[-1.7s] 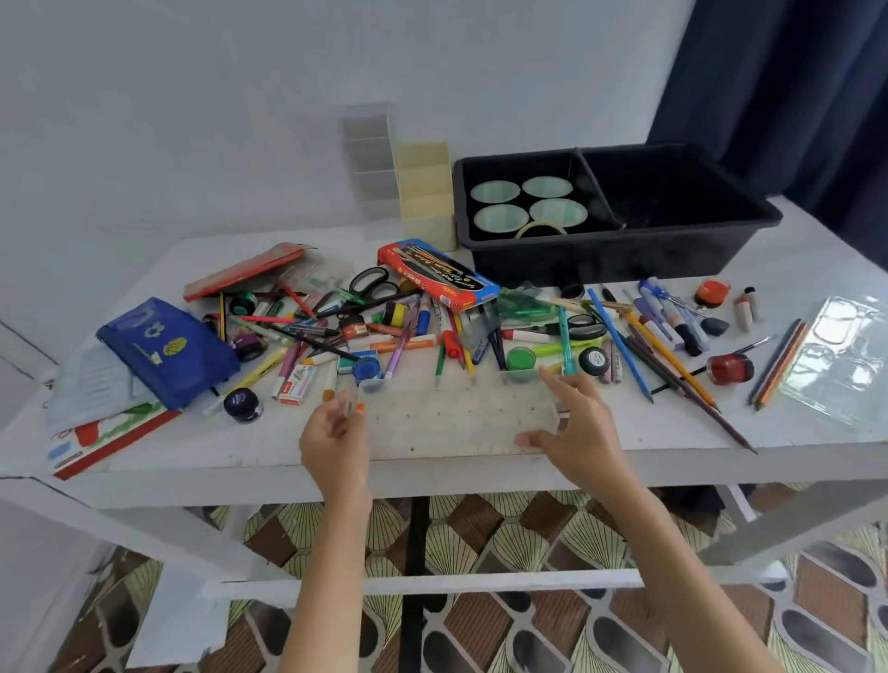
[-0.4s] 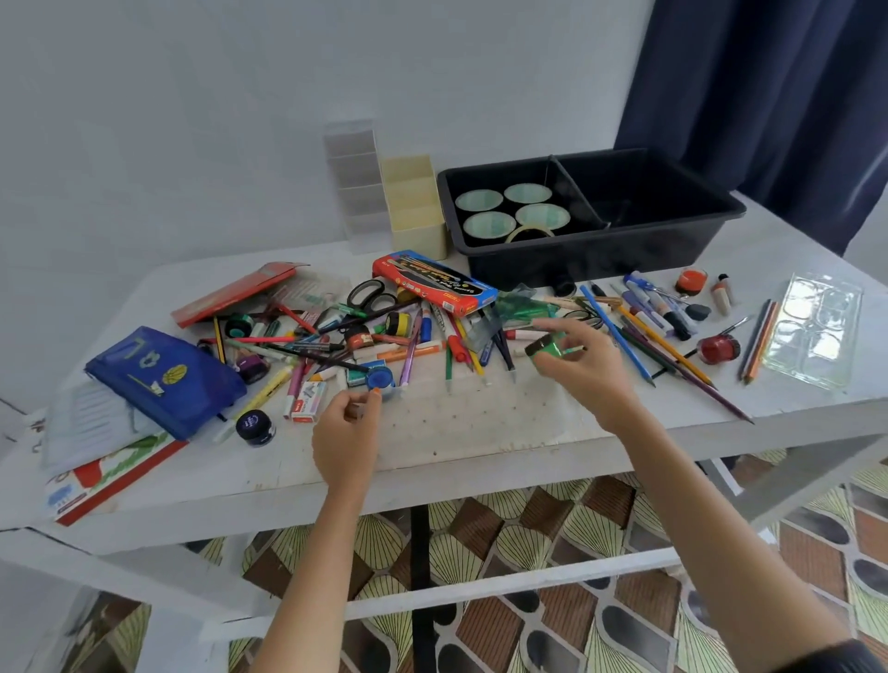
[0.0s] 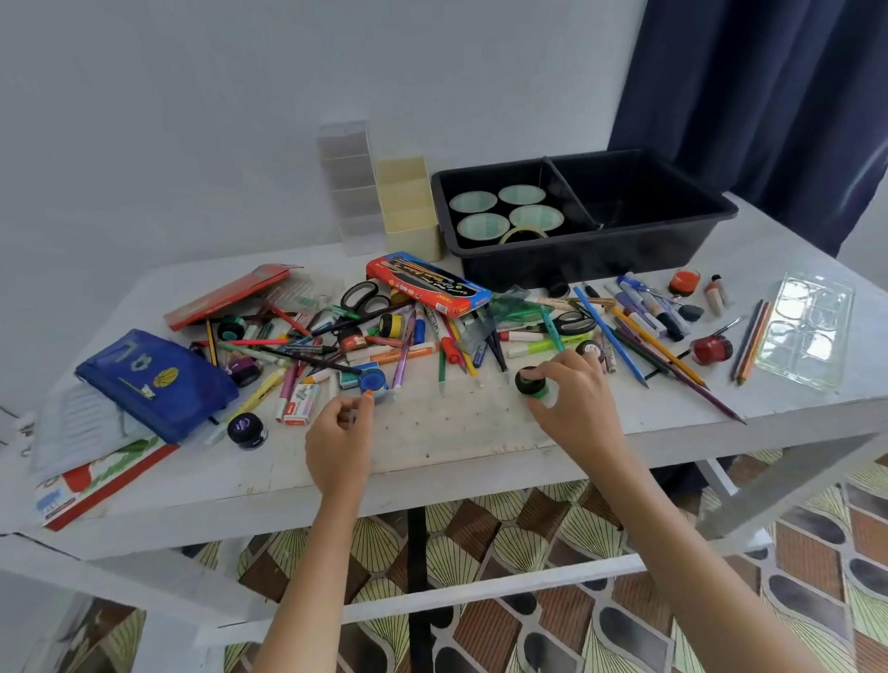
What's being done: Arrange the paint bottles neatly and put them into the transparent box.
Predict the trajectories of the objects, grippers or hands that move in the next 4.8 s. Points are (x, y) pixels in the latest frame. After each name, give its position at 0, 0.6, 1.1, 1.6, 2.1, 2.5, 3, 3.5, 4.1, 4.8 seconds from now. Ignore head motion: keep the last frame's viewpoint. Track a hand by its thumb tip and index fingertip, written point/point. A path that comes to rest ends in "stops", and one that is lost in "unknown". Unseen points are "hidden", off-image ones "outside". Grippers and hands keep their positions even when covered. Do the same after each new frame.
white paint bottle: (588, 352) (588, 352) (590, 358) (535, 402) (546, 404) stops
blue paint bottle: (372, 382) (372, 382) (372, 382) (372, 382) (372, 382) (372, 382) (369, 380) (426, 357) (503, 387) hidden
left hand: (364, 392)/(367, 406) (364, 394)/(367, 408) (366, 393)/(369, 408) (367, 394)/(369, 412) (365, 394)/(368, 410) (365, 393)/(367, 409) (387, 375)/(361, 369) (442, 361)/(430, 332) (513, 401)/(507, 370) (544, 330)/(534, 327)
right hand: (531, 396)/(535, 373) (537, 371)/(536, 367) (582, 364)/(586, 337) (517, 409)/(525, 384) (524, 405)/(540, 389) (544, 393)/(536, 400) (559, 375)/(545, 364) (551, 369)/(541, 362) (551, 370)/(541, 364) (600, 352)/(592, 337)

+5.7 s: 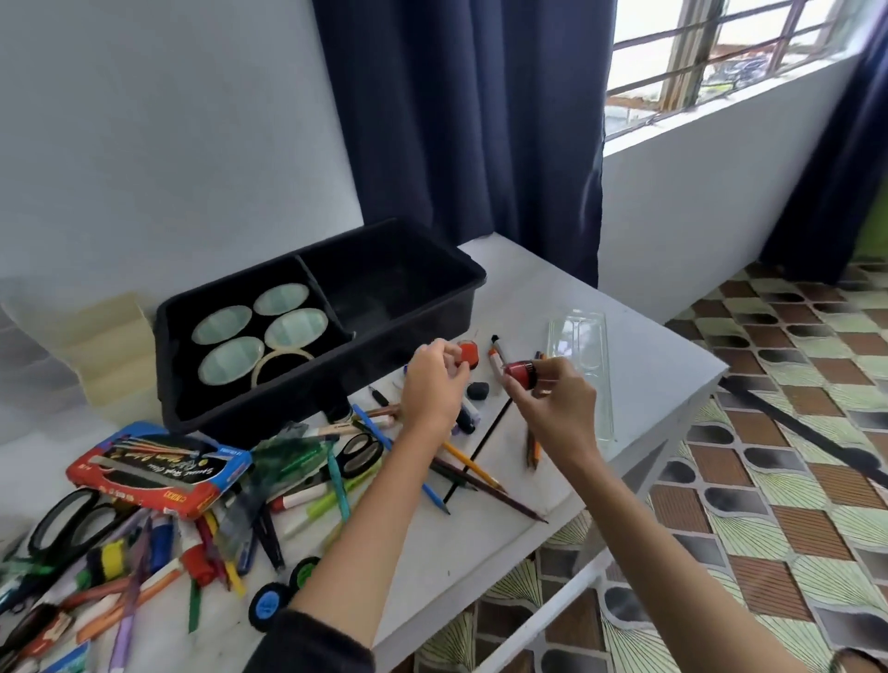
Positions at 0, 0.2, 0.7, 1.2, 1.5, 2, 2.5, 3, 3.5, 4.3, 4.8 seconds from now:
red paint bottle: (520, 375) (533, 366) (504, 379) (356, 486) (243, 567) (221, 642) (239, 626) (237, 624) (225, 639) stops
orange paint bottle: (468, 354) (469, 349) (436, 363) (261, 510) (161, 603) (170, 669) outside (176, 672) (185, 662) (173, 672) (173, 672)
brown paint bottle: (20, 640) (20, 640) (20, 640) (20, 640) (20, 640) (20, 640) (20, 640) (20, 640) (20, 640) (20, 640) (36, 624)
left hand: (464, 358)/(458, 352) (478, 351)/(465, 322) (455, 359)/(433, 335) (295, 493)/(282, 484) (179, 605)/(164, 592) outside/(162, 652) outside/(163, 657) outside/(168, 663) (221, 671)/(190, 641) outside outside
right hand: (502, 373)/(525, 368) (513, 364)/(540, 356) (483, 379)/(500, 354) (348, 487)/(347, 459) (252, 574)/(249, 538) (241, 649)/(209, 624) (269, 656)/(239, 616) (292, 668)/(247, 626) (225, 654)/(224, 609) (110, 604)/(79, 618) (28, 641)/(42, 594)

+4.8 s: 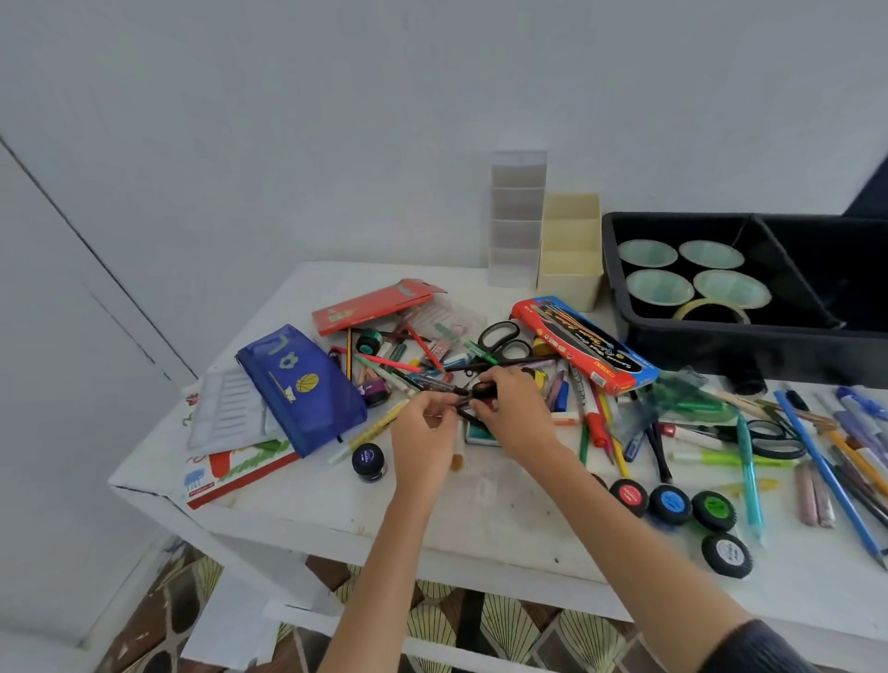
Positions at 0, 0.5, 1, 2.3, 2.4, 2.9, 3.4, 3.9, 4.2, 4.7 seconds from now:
yellow paint bottle: (536, 379) (533, 384) (526, 381) (628, 528) (625, 524) (632, 533) (633, 536) stops
brown paint bottle: (483, 391) (580, 380) (650, 409) (695, 546) (693, 543) (684, 545) stops
black paint bottle: (746, 383) (746, 383) (746, 383) (746, 383) (746, 383) (746, 383) (746, 383) (746, 383) (746, 383) (723, 398)
left hand: (446, 406)/(458, 396) (522, 384)/(525, 370) (537, 387)/(535, 360) (656, 545)/(642, 498) (650, 545)/(638, 503) (647, 534)/(646, 513) (645, 534)/(644, 517) (633, 511)/(636, 501) (688, 448)/(688, 436) (696, 396)/(697, 396)
right hand: (474, 398)/(483, 375) (561, 388)/(566, 370) (625, 413)/(633, 393) (680, 551)/(686, 499) (677, 545)/(680, 489) (668, 532)/(667, 504) (678, 521)/(668, 493) (684, 512)/(669, 504) (705, 475)/(695, 470) (759, 372)/(777, 375)

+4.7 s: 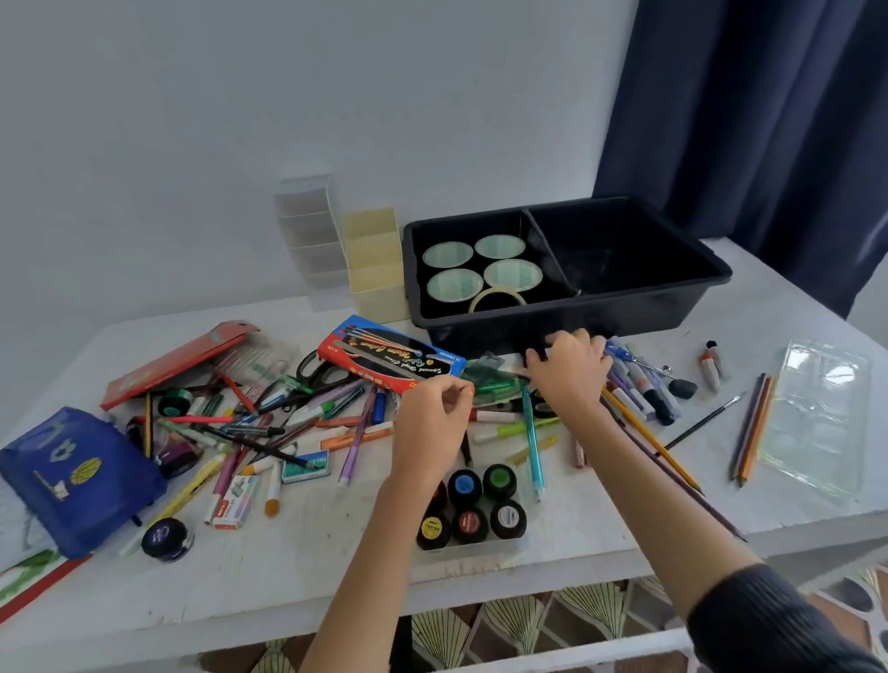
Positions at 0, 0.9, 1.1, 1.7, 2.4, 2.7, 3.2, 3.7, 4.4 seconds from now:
black paint bottle: (505, 377) (434, 428) (411, 477) (391, 537) (388, 538) (392, 538) (395, 540) (392, 539) (397, 533)
left hand: (467, 383)/(473, 381) (388, 437)/(391, 431) (364, 475)/(369, 456) (357, 526)/(366, 486) (354, 522)/(367, 492) (354, 522)/(368, 490) (391, 517)/(386, 489) (410, 523)/(402, 509) (384, 523)/(395, 512)
right hand: (532, 345)/(550, 343) (422, 440)/(431, 409) (401, 491)/(397, 445) (379, 550)/(389, 514) (384, 508)/(380, 498) (395, 499)/(376, 501) (456, 471)/(443, 461) (419, 520)/(426, 498) (408, 528)/(418, 499)

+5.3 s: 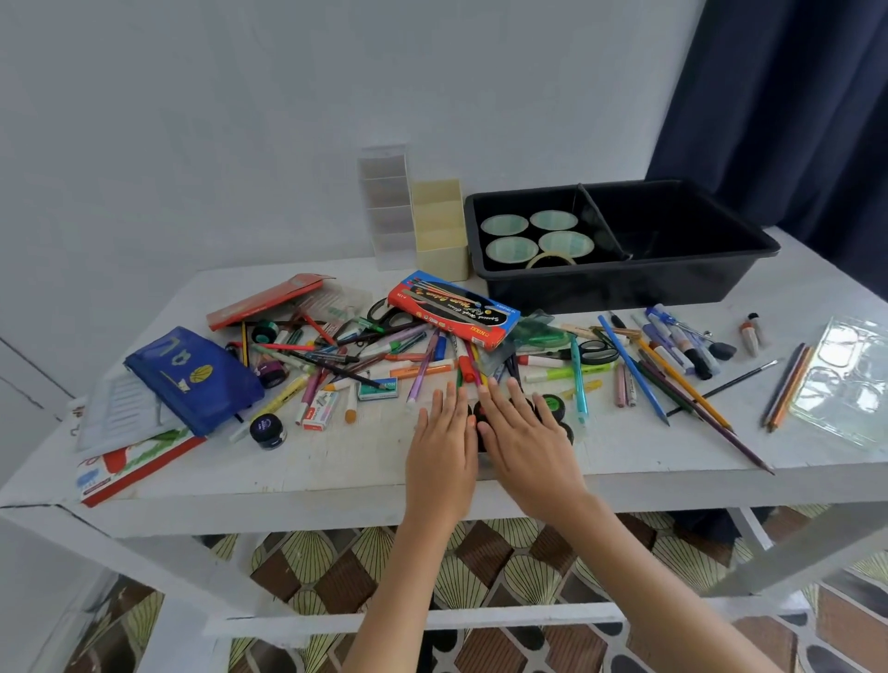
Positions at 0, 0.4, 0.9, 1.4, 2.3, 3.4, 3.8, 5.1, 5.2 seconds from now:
dark blue paint bottle: (268, 430) (268, 430) (268, 430) (268, 430) (314, 376) (437, 393) (432, 421) (426, 418) (426, 417)
purple paint bottle: (271, 373) (271, 373) (271, 373) (271, 373) (262, 370) (388, 398) (400, 424) stops
left hand: (478, 420)/(462, 382) (474, 425)/(462, 380) (412, 401)/(413, 374) (221, 425)/(232, 400) (264, 371)/(268, 346) (405, 400)/(390, 376) (407, 427)/(402, 394) (376, 400)/(384, 375) (359, 397)/(369, 379)
right hand: (487, 423)/(481, 385) (486, 422)/(494, 388) (443, 421)/(431, 391) (283, 434)/(270, 410) (296, 383)/(303, 361) (423, 404)/(431, 373) (425, 431)/(423, 402) (429, 399)/(413, 378) (416, 400)/(399, 383)

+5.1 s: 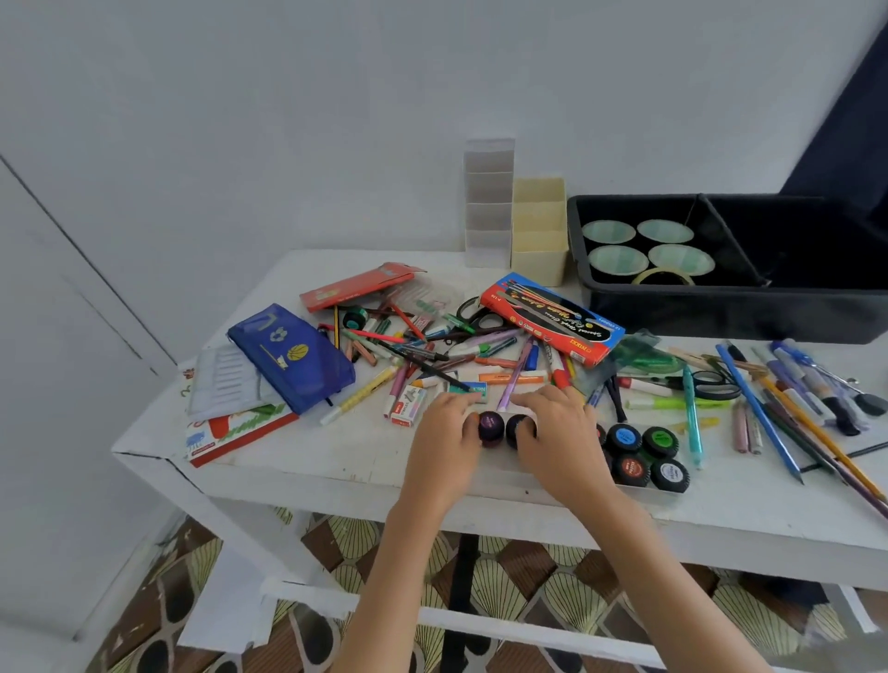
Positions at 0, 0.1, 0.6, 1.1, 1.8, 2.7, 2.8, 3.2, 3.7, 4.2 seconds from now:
teal paint bottle: (354, 319) (354, 319) (354, 319) (354, 315) (410, 313) (457, 303) (460, 302) (472, 307) (490, 376) (489, 447)
ochre paint bottle: hidden hidden hidden hidden (504, 307) (512, 311) (512, 311) (506, 302) (540, 367) (534, 447)
red and blue pencil box: (552, 318) (552, 318) (552, 318) (552, 318) (561, 303) (581, 301) (581, 301) (560, 312) (563, 322) (563, 322)
left hand: (473, 406)/(480, 381) (455, 402)/(464, 383) (361, 330)/(366, 325) (361, 311)/(348, 302) (421, 311)/(416, 297) (463, 292)/(462, 276) (462, 288)/(463, 276) (481, 296)/(465, 280) (505, 368)/(487, 353) (506, 453)/(490, 420)
right hand: (528, 414)/(510, 388) (513, 412)/(495, 392) (425, 357)/(407, 352) (409, 335)/(392, 329) (534, 338)/(538, 304) (505, 312)/(532, 310) (503, 310)/(529, 311) (496, 307)/(512, 291) (521, 385)/(531, 359) (516, 460)/(526, 432)

